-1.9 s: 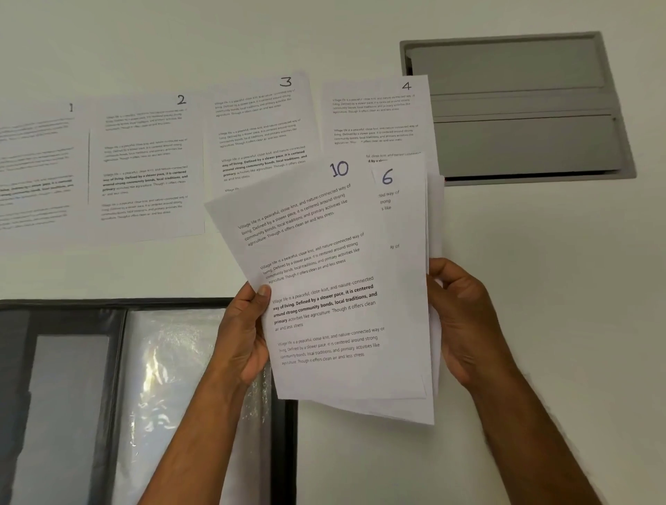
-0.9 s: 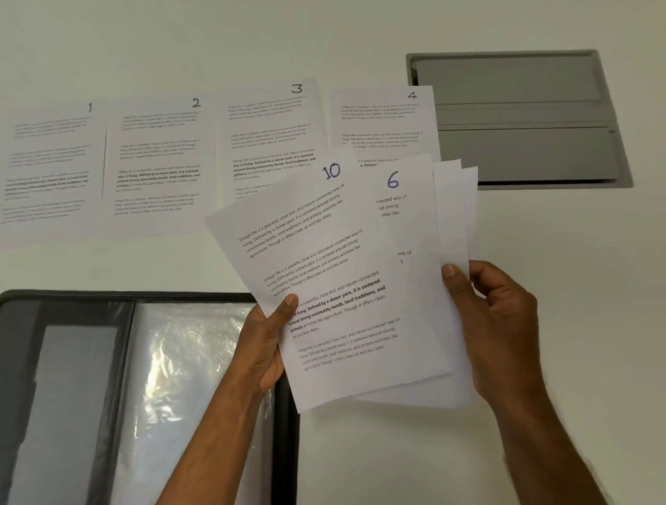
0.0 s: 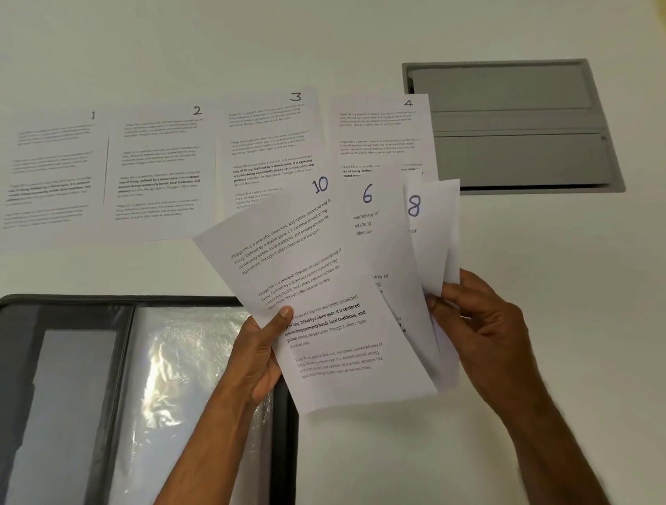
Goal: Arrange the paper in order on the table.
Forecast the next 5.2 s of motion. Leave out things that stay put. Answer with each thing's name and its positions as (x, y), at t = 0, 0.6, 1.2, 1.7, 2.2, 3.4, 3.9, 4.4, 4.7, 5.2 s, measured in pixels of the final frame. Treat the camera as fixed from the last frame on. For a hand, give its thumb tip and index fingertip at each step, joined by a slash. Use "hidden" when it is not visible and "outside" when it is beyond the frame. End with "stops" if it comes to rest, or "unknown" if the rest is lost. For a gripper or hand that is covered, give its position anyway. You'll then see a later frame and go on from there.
printed sheet numbered 10: (315, 294) (326, 293) (329, 291) (338, 289) (337, 297) (319, 299) (320, 296) (325, 298) (328, 296) (339, 275)
printed sheet numbered 6: (390, 266) (419, 269) (419, 269) (426, 265) (426, 274) (407, 273) (406, 274) (409, 276) (413, 274) (418, 248)
printed sheet numbered 5: hidden hidden hidden hidden hidden hidden (489, 243) (503, 256) (503, 258) (510, 234)
printed sheet numbered 7: hidden hidden hidden (482, 213) (474, 218) (429, 184) (431, 180) (434, 182) (438, 182) (442, 167)
printed sheet numbered 9: hidden hidden hidden hidden hidden (474, 238) (463, 201) (467, 208) (469, 203) hidden
left hand: (292, 314)/(292, 293) (297, 315)/(298, 294) (300, 311)/(301, 292) (306, 309)/(309, 290) (307, 316)/(306, 295) (296, 319)/(298, 298) (298, 319)/(300, 299) (302, 319)/(302, 296) (305, 317)/(303, 296) (318, 299)/(315, 280)
right hand: (433, 306)/(424, 276) (461, 282)/(444, 268) (442, 274)/(443, 283) (473, 258)/(470, 249) (459, 274)/(460, 256) (469, 263)/(507, 219) (455, 267)/(483, 246) (465, 274)/(485, 253) (470, 271)/(479, 256) (524, 221)/(508, 227)

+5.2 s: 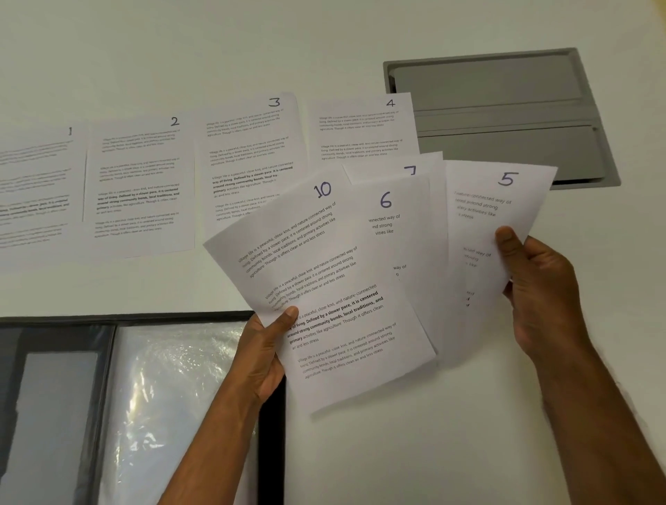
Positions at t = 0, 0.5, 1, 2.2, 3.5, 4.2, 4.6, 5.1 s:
printed sheet numbered 10: (321, 286) (327, 284) (324, 283) (328, 284) (288, 305) (158, 378) (121, 389) (44, 374)
printed sheet numbered 6: (402, 255) (393, 246) (392, 246) (398, 247) (358, 255) (217, 320) (183, 327) (177, 353)
printed sheet numbered 5: (484, 245) (466, 218) (477, 200) (500, 179) (480, 153) stops
printed sheet numbered 7: (421, 170) (396, 195) (397, 195) (402, 194) hidden hidden hidden hidden
left hand: (299, 312)/(297, 292) (305, 300)/(303, 283) (303, 300)/(302, 285) (307, 303)/(305, 286) (262, 334)/(273, 310) (124, 420)/(179, 363) (88, 431)/(156, 362) (48, 427)/(120, 355)
right hand: (505, 226)/(490, 232) (525, 183)/(553, 174) (473, 220)/(497, 195) (473, 210)/(510, 184) (392, 292)/(398, 279) (275, 329)/(269, 328) (239, 345)/(236, 344) (251, 425)/outside

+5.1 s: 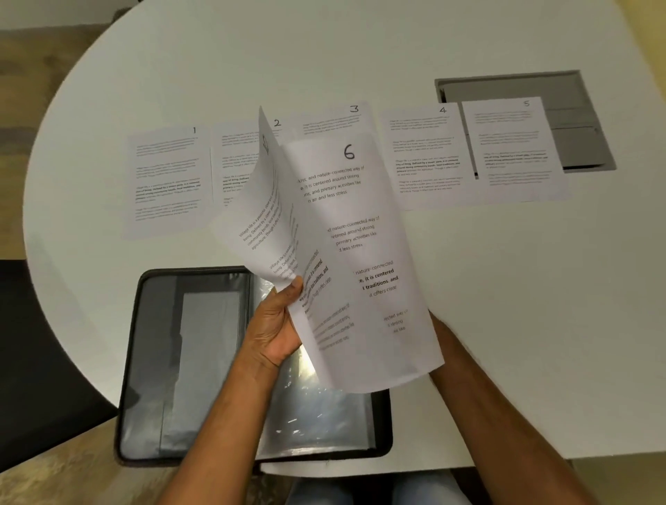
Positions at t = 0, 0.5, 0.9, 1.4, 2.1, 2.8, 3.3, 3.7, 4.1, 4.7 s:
printed sheet numbered 10: (289, 266) (299, 276) (299, 283) (329, 286) (456, 258) (497, 221) (494, 219) (495, 217) (495, 218) (484, 245)
printed sheet numbered 6: (364, 255) (366, 247) (367, 256) (403, 269) (546, 222) (598, 187) (607, 183) (612, 166) (612, 155) (608, 154)
printed sheet numbered 7: hidden hidden hidden hidden (492, 161) hidden hidden hidden hidden (527, 168)
left hand: (313, 286)/(317, 263) (281, 302)/(279, 280) (278, 308)/(275, 286) (301, 308)/(302, 287) (430, 267)/(426, 253) (487, 224)/(474, 218) (485, 221)/(473, 216) (483, 217)/(473, 212) (481, 217)/(472, 212) (460, 246)/(456, 240)
right hand: (394, 312)/(407, 338) (396, 245)/(410, 210) (388, 265)/(403, 223) (414, 253)/(406, 256) (549, 216)/(535, 200) (646, 168)/(642, 178) (583, 199)/(607, 186) (587, 187)/(604, 175) (585, 178)/(606, 163) (543, 218)/(531, 215)

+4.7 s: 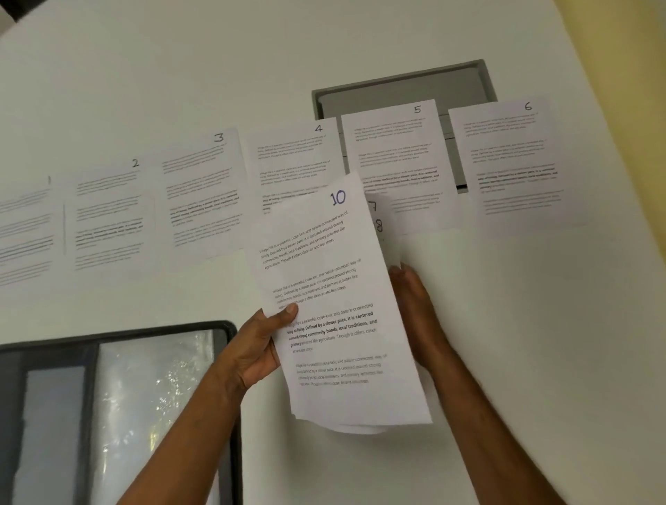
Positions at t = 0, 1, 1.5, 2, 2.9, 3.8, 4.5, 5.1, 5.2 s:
printed sheet numbered 10: (331, 304) (184, 393) (156, 430) (162, 446) (155, 479) (176, 460) (184, 467) stops
printed sheet numbered 7: (378, 206) (216, 295) (190, 325) (193, 337) (183, 379) (224, 361) (217, 371) (203, 358) (206, 355)
printed sheet numbered 8: (385, 234) (244, 331) (210, 408) (214, 419) (240, 458) (252, 434) (251, 438) (247, 415) (249, 414)
printed sheet numbered 9: hidden (270, 353) (249, 467) (253, 501) hidden hidden hidden hidden hidden
left hand: (291, 314)/(303, 299) (149, 407)/(167, 384) (116, 448)/(141, 421) (116, 466)/(145, 434) (111, 492)/(141, 459) (145, 470)/(164, 448) (157, 458)/(168, 442) stops
right hand: (385, 274)/(380, 268) (244, 378)/(259, 360) (200, 417)/(192, 415) (188, 444)/(190, 452) (232, 394)/(231, 427) (255, 386)/(259, 372) (250, 378)/(250, 376) (242, 359)/(246, 346) (244, 351)/(248, 339)

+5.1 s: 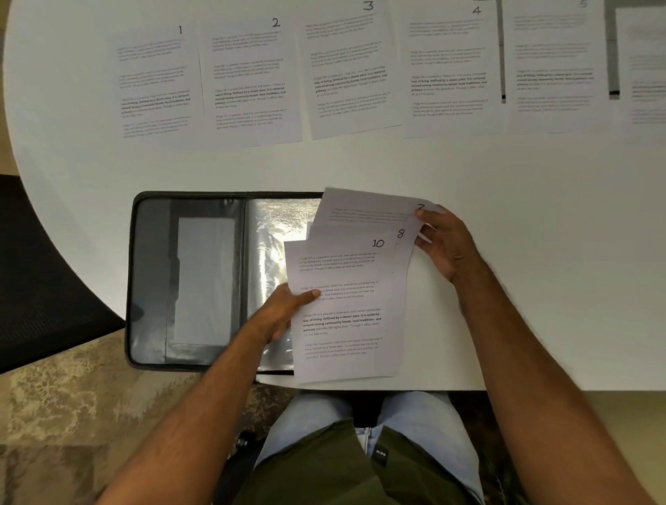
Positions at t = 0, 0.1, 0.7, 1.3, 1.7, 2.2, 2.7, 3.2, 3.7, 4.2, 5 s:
printed sheet numbered 10: (338, 308) (337, 309) (335, 301) (337, 304) (332, 304) (312, 296) (305, 293) (310, 298) (329, 304) (364, 293) (390, 265)
printed sheet numbered 7: (375, 212) (378, 210) (385, 193) (381, 193) (429, 218) (439, 248) (425, 255) (420, 262) (387, 262) stops
printed sheet numbered 8: (398, 271) (399, 271) (388, 258) (392, 261) (386, 268) (363, 251) (356, 245) (360, 252) (387, 265) (423, 271) (515, 263)
left hand: (319, 296)/(319, 287) (318, 295)/(318, 288) (316, 291)/(318, 283) (317, 296)/(319, 286) (310, 297)/(312, 286) (292, 291)/(292, 280) (287, 288)/(285, 278) (290, 291)/(289, 280) (309, 294)/(310, 284) (344, 288)/(345, 277) (373, 262)/(369, 253)
right hand: (414, 216)/(414, 206) (418, 209)/(418, 200) (421, 236)/(425, 227) (417, 246)/(417, 250) (476, 251)/(476, 246) (498, 271)/(512, 254) (407, 280)/(434, 249) (394, 291)/(423, 260) (399, 274)/(404, 267) (438, 270)/(442, 285) (574, 265)/(568, 256)

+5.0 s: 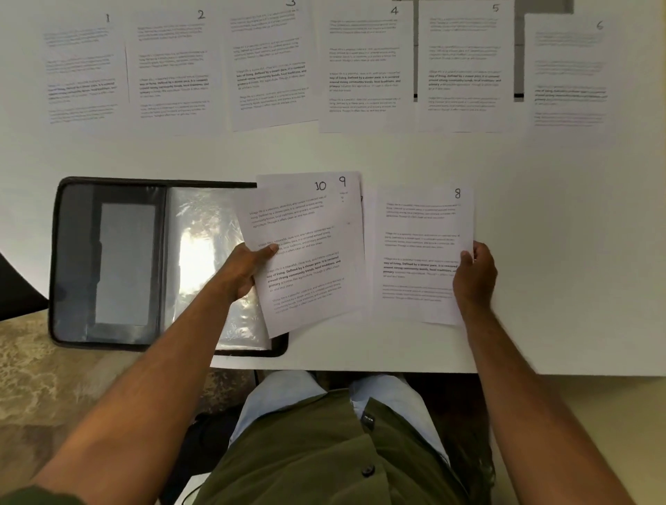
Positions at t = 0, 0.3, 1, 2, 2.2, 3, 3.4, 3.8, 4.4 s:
printed sheet numbered 10: (297, 253) (296, 252) (295, 249) (386, 249) (392, 251) (388, 253) (406, 252) (457, 246) (567, 261)
printed sheet numbered 8: (425, 255) (422, 260) (413, 260) hidden hidden (447, 260) stops
printed sheet numbered 9: (349, 234) (355, 223) (359, 222) (508, 232) (522, 246) (562, 256) (574, 251) (649, 235) (649, 235)
left hand: (278, 250)/(279, 241) (277, 247)/(275, 238) (275, 249)/(277, 238) (365, 243)/(369, 236) (373, 243)/(376, 237) (367, 246)/(370, 240) (386, 243)/(388, 238) (437, 229)/(437, 227) (467, 295)/(478, 263)
right hand: (467, 257)/(466, 249) (434, 267)/(467, 246) (422, 269)/(459, 247) (494, 241)/(497, 232) (535, 255)/(542, 247) (484, 271)/(521, 249) (487, 264)/(519, 246) (506, 252)/(515, 240) (621, 274)/(632, 261)

